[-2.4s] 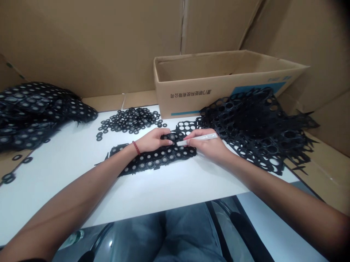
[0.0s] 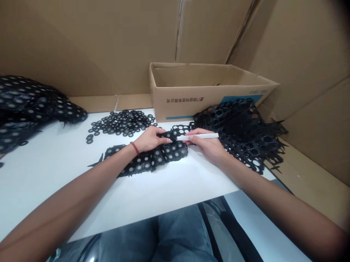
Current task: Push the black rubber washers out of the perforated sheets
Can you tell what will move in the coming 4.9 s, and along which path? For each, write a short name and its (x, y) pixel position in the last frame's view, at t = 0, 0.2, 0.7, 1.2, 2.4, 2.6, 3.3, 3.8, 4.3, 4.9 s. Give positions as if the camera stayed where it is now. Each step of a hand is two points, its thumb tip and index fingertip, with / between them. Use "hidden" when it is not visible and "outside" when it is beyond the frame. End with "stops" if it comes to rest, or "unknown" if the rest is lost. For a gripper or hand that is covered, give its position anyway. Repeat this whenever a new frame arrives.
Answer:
white pen-shaped tool: (197, 136) (197, 137) (193, 142) (203, 134) (197, 138) (197, 138) (195, 138) (199, 134) (185, 129) (185, 134)
left hand: (172, 141)/(169, 142) (172, 141)/(169, 142) (171, 142)/(168, 143) (169, 142)/(168, 141) (169, 142)/(166, 144) (169, 142)/(164, 144) (169, 139)/(162, 142) (168, 135)/(164, 139) (166, 132)/(163, 136) (164, 131)/(164, 133)
right hand: (189, 137)/(188, 136) (189, 138)/(187, 137) (184, 144)/(183, 144) (194, 135)/(193, 133) (188, 140)/(185, 138) (187, 139)/(185, 138) (186, 140)/(184, 138) (191, 132)/(188, 131) (171, 131)/(172, 137) (174, 133)/(173, 137)

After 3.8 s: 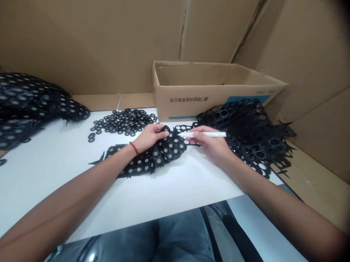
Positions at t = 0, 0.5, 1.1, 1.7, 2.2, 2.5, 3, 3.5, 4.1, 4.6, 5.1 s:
black rubber sheet of washers: (150, 156) (151, 155) (150, 156) (153, 151) (142, 154) (133, 153) (133, 155) (131, 156) stops
white pen-shaped tool: (203, 135) (188, 129) (189, 135) (201, 126) (199, 122) (138, 161) (146, 166) (143, 177) (141, 177) (139, 183) (139, 201)
left hand: (171, 136)/(166, 139) (169, 132)/(165, 136) (167, 131)/(166, 134) (141, 159)/(145, 145) (121, 164)/(124, 163) (112, 176)/(120, 166) (117, 176)/(122, 166) (118, 174)/(120, 165) (119, 179)/(123, 165) (119, 178)/(121, 165) (119, 179)/(119, 166)
right hand: (195, 133)/(192, 131) (174, 131)/(175, 137) (177, 133)/(176, 137) (189, 125)/(190, 129) (192, 116)/(184, 117) (132, 162)/(130, 160) (139, 168)/(135, 169) (139, 176)/(129, 179) (138, 177)/(126, 178) (138, 181)/(123, 185) (134, 189)/(130, 195)

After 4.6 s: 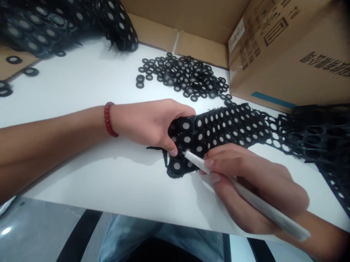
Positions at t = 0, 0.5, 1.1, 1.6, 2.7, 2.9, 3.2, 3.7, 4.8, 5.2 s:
white pen-shaped tool: (242, 191) (227, 216) (232, 213) (246, 204) (234, 196) (233, 188) (249, 168) (245, 168) (247, 174) (245, 176)
left hand: (179, 156)/(183, 137) (180, 157)/(184, 138) (180, 156)/(185, 138) (179, 155)/(184, 138) (178, 155)/(181, 137) (180, 156)/(183, 137) (181, 156)/(186, 138) (183, 154)/(186, 137) (181, 155)/(179, 134) (181, 155)/(176, 131)
right hand: (218, 177)/(207, 180) (206, 184)/(202, 192) (211, 189)/(204, 192) (226, 181)/(213, 192) (213, 175)/(202, 184) (210, 169)/(198, 176) (218, 160)/(213, 161) (217, 160)/(212, 159) (215, 164)/(206, 162) (214, 164)/(204, 162)

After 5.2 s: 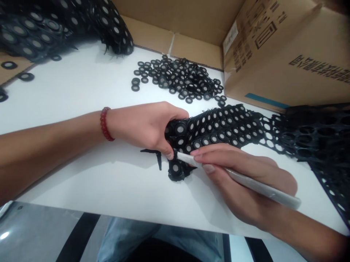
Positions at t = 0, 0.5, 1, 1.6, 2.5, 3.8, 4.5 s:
black rubber sheet of washers: (202, 132) (204, 131) (209, 131) (209, 132) (213, 127) (207, 131) (207, 129)
white pen-shaped tool: (235, 177) (252, 159) (257, 151) (262, 160) (267, 175) (272, 157) (267, 161)
left hand: (175, 157)/(170, 134) (176, 155)/(178, 138) (186, 154)/(182, 139) (191, 155)/(189, 139) (191, 150)/(180, 130) (195, 143)/(191, 120) (190, 138)/(187, 125)
right hand: (207, 166)/(197, 164) (224, 148)/(219, 149) (234, 145)/(219, 139) (221, 158)/(218, 151) (222, 160)/(216, 155) (229, 150)/(226, 146) (224, 153)/(220, 146)

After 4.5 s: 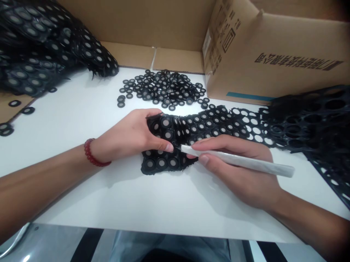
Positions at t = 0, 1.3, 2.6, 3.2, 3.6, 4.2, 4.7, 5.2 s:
white pen-shaped tool: (236, 160) (232, 177) (243, 148) (232, 158) (225, 184) (225, 171) stops
left hand: (169, 146)/(167, 134) (178, 149)/(165, 134) (176, 149)/(175, 132) (178, 150)/(171, 134) (179, 147)/(168, 131) (170, 151)/(168, 140) (177, 154)/(167, 137) (177, 154)/(165, 137)
right hand: (200, 157)/(194, 151) (198, 167)/(188, 165) (212, 146)/(206, 146) (201, 153)/(193, 151) (202, 166)/(190, 164) (200, 160)/(187, 157) stops

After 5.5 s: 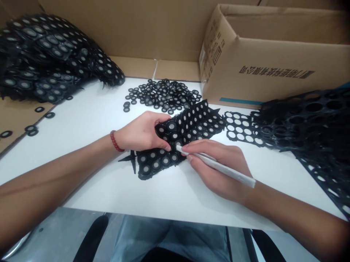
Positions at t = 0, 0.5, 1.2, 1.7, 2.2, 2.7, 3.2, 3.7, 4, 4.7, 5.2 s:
white pen-shaped tool: (214, 164) (214, 172) (230, 137) (229, 137) (229, 137) (225, 139) (224, 145) (221, 150) (222, 146) (224, 150) (228, 136)
left hand: (174, 149)/(165, 135) (174, 145)/(160, 133) (173, 147)/(172, 131) (175, 144)/(176, 129) (178, 136)/(179, 127) (181, 139)/(175, 129) (180, 139)/(171, 129) (181, 139)/(171, 130) (180, 139)/(171, 133) (180, 141)/(175, 132) (183, 139)/(173, 135)
right hand: (193, 156)/(182, 153) (197, 160)/(183, 159) (205, 138)/(200, 137) (206, 137)/(202, 135) (206, 137)/(201, 135) (202, 139)/(195, 136) (201, 142)/(193, 139) (200, 145)/(191, 145) (199, 143)/(192, 142) (200, 146)/(194, 145) (207, 139)/(202, 138)

